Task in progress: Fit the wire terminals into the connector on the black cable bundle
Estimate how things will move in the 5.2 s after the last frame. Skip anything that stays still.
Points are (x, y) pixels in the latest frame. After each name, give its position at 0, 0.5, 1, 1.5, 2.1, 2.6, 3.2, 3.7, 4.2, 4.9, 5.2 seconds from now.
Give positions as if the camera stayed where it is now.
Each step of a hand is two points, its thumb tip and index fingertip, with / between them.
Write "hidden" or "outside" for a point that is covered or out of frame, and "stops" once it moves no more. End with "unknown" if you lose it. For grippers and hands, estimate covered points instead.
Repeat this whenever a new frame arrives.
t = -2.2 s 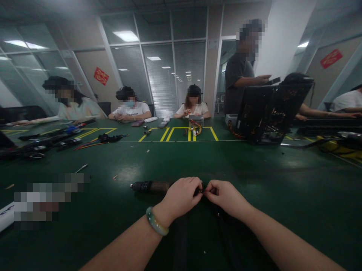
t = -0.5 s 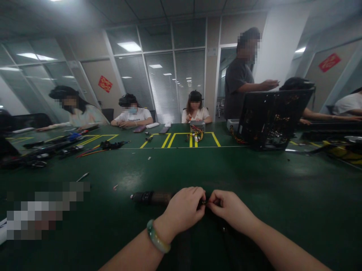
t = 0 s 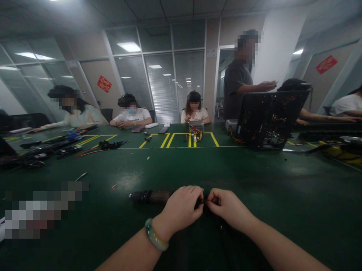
black and brown cylindrical electric tool with connector: (166, 198) (167, 198) (166, 198) (166, 197) (168, 197) (168, 197) (168, 205) (168, 208) (159, 215) (152, 245) (151, 249)
black cable with wire terminals: (223, 233) (223, 233) (223, 233) (223, 233) (224, 235) (226, 239) (238, 266) outside outside outside outside
left hand: (201, 205)/(202, 201) (201, 206)/(204, 200) (202, 205)/(203, 201) (201, 205)/(203, 200) (202, 204)/(202, 200) (203, 205)/(202, 200) (203, 214)/(203, 212) (196, 224)/(203, 209) (188, 234)/(191, 212) (194, 255)/(200, 241) (196, 262)/(201, 253)
right hand: (209, 203)/(209, 206) (209, 204)/(209, 206) (209, 204)/(210, 206) (209, 203)/(209, 206) (209, 204)/(209, 207) (208, 204)/(210, 206) (209, 214)/(211, 217) (212, 227)/(213, 231) (211, 235)/(213, 238) (218, 264)/(219, 268) outside

